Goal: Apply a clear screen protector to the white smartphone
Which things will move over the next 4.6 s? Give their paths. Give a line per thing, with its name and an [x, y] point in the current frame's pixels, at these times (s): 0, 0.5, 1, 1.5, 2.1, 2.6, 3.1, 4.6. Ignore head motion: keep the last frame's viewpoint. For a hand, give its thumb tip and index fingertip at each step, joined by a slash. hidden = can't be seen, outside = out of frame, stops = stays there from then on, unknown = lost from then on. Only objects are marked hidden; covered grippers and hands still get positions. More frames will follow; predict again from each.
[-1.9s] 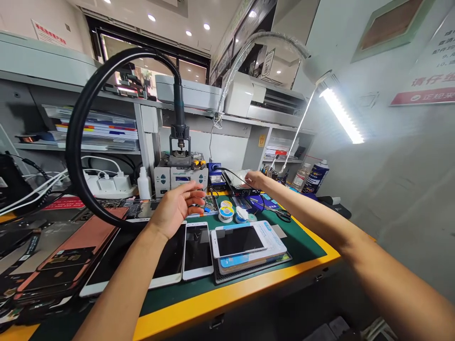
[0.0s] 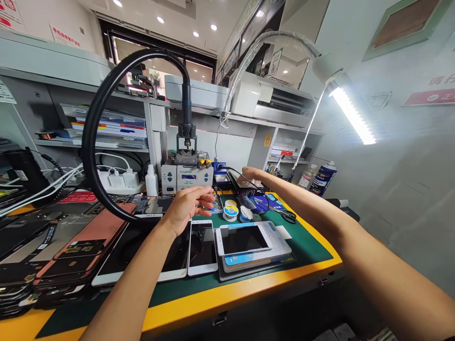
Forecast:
clear screen protector: hidden [247, 171] [263, 164] [253, 212] [247, 221] stops
left hand: [212, 187]/[214, 192] [212, 188]/[214, 193] [212, 189]/[214, 192] [232, 217]/[230, 208] [235, 225]/[229, 228] stops

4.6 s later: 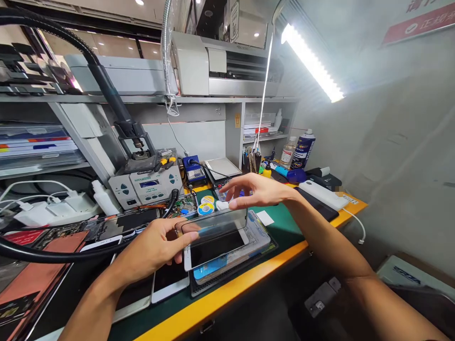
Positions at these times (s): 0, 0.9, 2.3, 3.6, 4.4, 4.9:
clear screen protector: [214, 225] [214, 225] [239, 155] [216, 219] [216, 224] [216, 223]
left hand: [200, 235]/[199, 236] [203, 235]/[201, 234] [186, 214]/[184, 203] [199, 230]/[197, 232] [201, 231]/[198, 233] [202, 232]/[199, 232]
right hand: [228, 207]/[219, 195] [233, 224]/[232, 221] [242, 153]/[242, 153] [233, 222]/[231, 223] [233, 224]/[233, 224] [236, 225]/[235, 220]

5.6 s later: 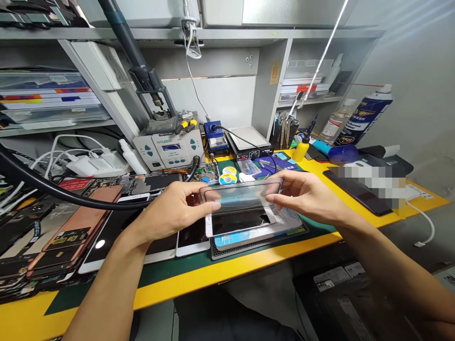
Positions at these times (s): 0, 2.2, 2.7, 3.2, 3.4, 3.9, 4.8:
clear screen protector: [241, 196] hidden [268, 133] stops
left hand: [221, 207]/[219, 202] [192, 165]/[197, 165] [195, 165]/[199, 165] [198, 166]/[199, 166] [199, 166]/[201, 167] [203, 171]/[203, 169] [208, 172]/[206, 169]

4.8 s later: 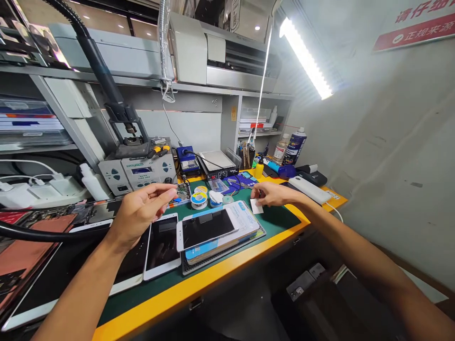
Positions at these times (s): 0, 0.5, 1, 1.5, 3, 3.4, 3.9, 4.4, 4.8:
small white cleaning wipe: [256, 206] [212, 198] [214, 200] [230, 226] [203, 198] [200, 197] [201, 197] [193, 206] [190, 210]
left hand: [178, 190]/[177, 189] [178, 196]/[177, 193] [170, 196]/[171, 193] [171, 192]/[169, 192] [193, 198]/[188, 205] [191, 194]/[187, 205] [190, 195]/[187, 202] [198, 202]/[203, 202] [195, 204]/[202, 206]
right hand: [257, 204]/[254, 199] [219, 192]/[226, 194] [220, 191]/[224, 193] [236, 214]/[229, 213] [208, 195]/[211, 195] [209, 196]/[216, 195] [212, 197]/[213, 199] [201, 219]/[200, 221] [203, 210]/[201, 214]

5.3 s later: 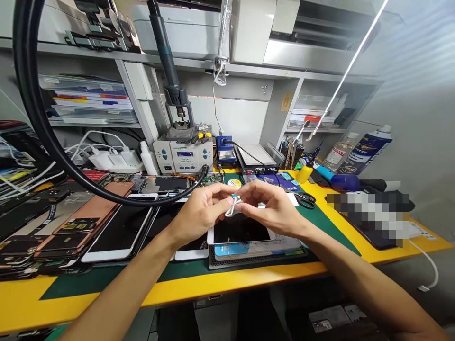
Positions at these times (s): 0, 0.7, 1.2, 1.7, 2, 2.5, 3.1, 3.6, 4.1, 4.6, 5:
small white cleaning wipe: [233, 206] [240, 201] [243, 201] [251, 201] [270, 225] [265, 222] [269, 222] [270, 223] [266, 226] [261, 223] [270, 233]
left hand: [240, 199]/[243, 195] [240, 202]/[235, 204] [236, 201]/[240, 202] [234, 209]/[242, 206] [230, 200]/[235, 198] [225, 195]/[229, 194] [233, 200]/[231, 199] [212, 242]/[213, 208] [215, 245]/[215, 206] [214, 239]/[215, 208] [214, 243]/[215, 210]
right hand: [237, 206]/[237, 199] [243, 192]/[248, 192] [256, 197]/[243, 191] [257, 203]/[256, 204] [271, 225]/[268, 222] [273, 241]/[261, 218] [270, 256]/[262, 220] [271, 254]/[263, 220] [272, 262]/[262, 223] [260, 260]/[252, 226] [272, 263]/[264, 223]

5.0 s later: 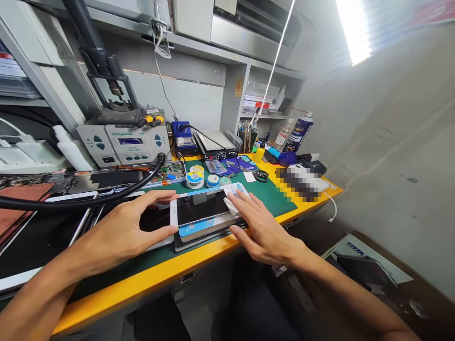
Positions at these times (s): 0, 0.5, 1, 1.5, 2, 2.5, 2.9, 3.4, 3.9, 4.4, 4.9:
small white cleaning wipe: [230, 205] [228, 204] [225, 200] [217, 188] [189, 194] [163, 203] [163, 213] [204, 194] [226, 191] [207, 204] [167, 219]
left hand: [176, 226]/[175, 196] [178, 226]/[176, 196] [178, 226]/[176, 197] [178, 227]/[175, 194] [178, 226]/[172, 189] stops
right hand: [233, 229]/[224, 197] [235, 230]/[223, 211] [230, 229]/[222, 204] [217, 211]/[215, 189] [185, 226]/[189, 197] [163, 237]/[161, 207] [161, 254]/[162, 217] [207, 221]/[203, 198] [231, 215]/[223, 195] [208, 241]/[205, 207] [167, 257]/[163, 227]

